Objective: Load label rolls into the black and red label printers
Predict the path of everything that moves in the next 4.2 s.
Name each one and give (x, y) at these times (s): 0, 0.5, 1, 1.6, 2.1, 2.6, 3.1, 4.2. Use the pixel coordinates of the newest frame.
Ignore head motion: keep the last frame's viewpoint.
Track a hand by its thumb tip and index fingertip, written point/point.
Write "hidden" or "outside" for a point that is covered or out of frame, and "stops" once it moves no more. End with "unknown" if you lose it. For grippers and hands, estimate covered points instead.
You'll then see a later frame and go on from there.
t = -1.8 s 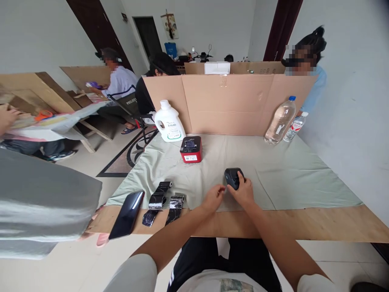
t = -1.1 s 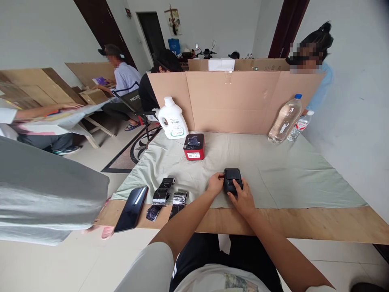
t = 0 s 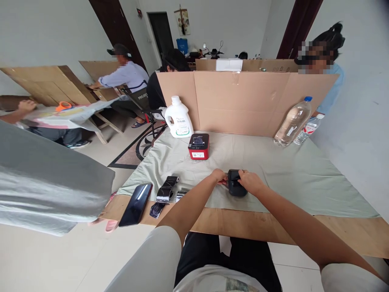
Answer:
white label roll: hidden hidden (236, 176) (237, 176) (238, 176) (230, 162) hidden hidden
black label roll with loose strip: (167, 188) (167, 188) (167, 188) (167, 188) (167, 188) (167, 188) hidden (238, 182)
left hand: (229, 181)/(228, 180) (231, 174)/(233, 165) (230, 168)/(229, 166) (240, 178)/(240, 176) (234, 177)/(237, 171) (231, 167)/(230, 163) (185, 184)/(189, 178) (236, 177)/(241, 172)
right hand: (239, 180)/(240, 176) (243, 175)/(244, 174) (239, 190)/(240, 178) (237, 193)/(245, 178) (236, 193)/(244, 178) (236, 194)/(243, 179) (236, 194)/(243, 178) (239, 192)/(242, 181)

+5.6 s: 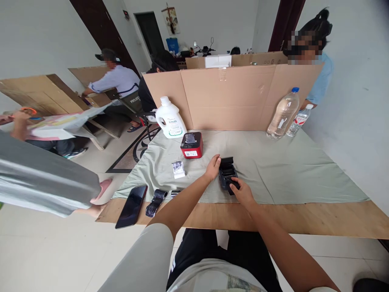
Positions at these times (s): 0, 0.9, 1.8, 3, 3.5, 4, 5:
black label printer: (228, 178) (230, 179) (228, 176) (274, 150) stops
red and black label printer: (191, 145) (191, 145) (191, 145) (191, 145) (221, 150) (233, 170) (232, 172)
left hand: (219, 158)/(220, 155) (225, 171)/(227, 168) unknown
right hand: (232, 184)/(230, 179) (233, 181)/(234, 171) (225, 184)/(237, 170) (198, 150)/(203, 141) unknown

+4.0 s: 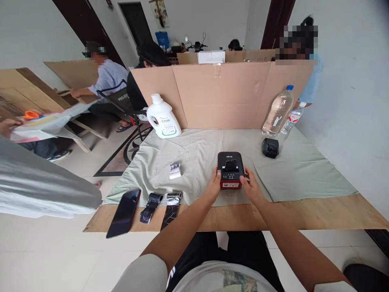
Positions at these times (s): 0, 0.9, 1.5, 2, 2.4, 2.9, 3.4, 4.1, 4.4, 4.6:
black marbled label roll: (172, 207) (172, 207) (172, 207) (172, 207) (172, 207) (172, 207) (172, 207) (204, 187) (233, 175) (232, 168)
plain black label roll: hidden hidden (228, 168) (231, 167) (230, 166) (170, 175) (164, 178) (157, 182) stops
left hand: (218, 171)/(218, 166) (220, 172)/(219, 155) (221, 161)/(221, 154) (229, 165)/(230, 163) (231, 167)/(231, 161) (175, 169)/(175, 165) (172, 183)/(173, 178) (199, 183)/(203, 174) (231, 167)/(235, 162) (231, 168)/(234, 161)
right hand: (241, 175)/(243, 165) (235, 176)/(244, 168) (239, 178)/(242, 169) (242, 180)/(242, 171) (235, 180)/(242, 170) stops

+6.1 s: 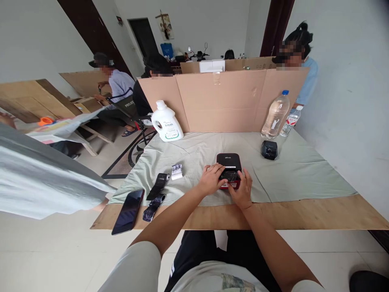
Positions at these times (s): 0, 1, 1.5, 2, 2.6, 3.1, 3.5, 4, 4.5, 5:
black label printer: (269, 149) (269, 149) (269, 149) (269, 149) (263, 148) (227, 172) (227, 177) stops
red and black label printer: (229, 170) (227, 169) (188, 145) (184, 148) stops
left hand: (226, 180)/(226, 167) (225, 182)/(215, 163) (188, 152)/(183, 140) unknown
right hand: (230, 183)/(237, 172) (229, 180)/(234, 167) (190, 155)/(192, 143) (216, 151)/(222, 142) (257, 153)/(270, 147) (223, 179)/(234, 168) (223, 188)/(229, 176) (232, 179)/(232, 175) (231, 179)/(231, 171) (230, 179)/(235, 170)

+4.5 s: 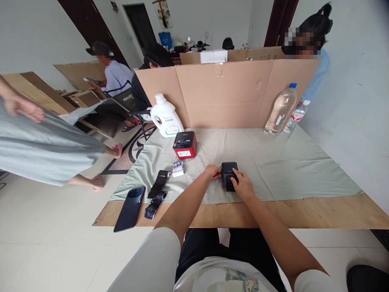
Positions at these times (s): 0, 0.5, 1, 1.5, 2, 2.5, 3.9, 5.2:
black label roll with loose strip: hidden hidden hidden hidden (229, 170) (232, 171) (197, 213) (176, 189)
right hand: (233, 177)/(233, 168) (233, 176)/(238, 167) (232, 171)/(232, 165) (234, 173)/(228, 165) (238, 157)/(236, 154) (242, 174)/(239, 171) stops

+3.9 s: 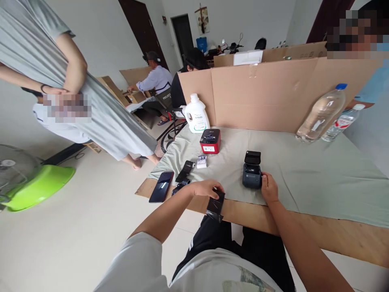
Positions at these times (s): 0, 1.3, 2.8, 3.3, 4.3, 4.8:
black label roll with loose strip: (216, 203) (211, 177) stops
plain black label roll: (185, 170) (187, 170) (255, 169) stops
left hand: (217, 197)/(224, 193) (187, 169)/(195, 163) (253, 168)/(255, 165) (255, 167)/(254, 166) (253, 171)/(253, 167) (247, 153)/(249, 150)
right hand: (264, 175)/(261, 173) (263, 176)/(261, 174) (260, 183)/(254, 175) stops

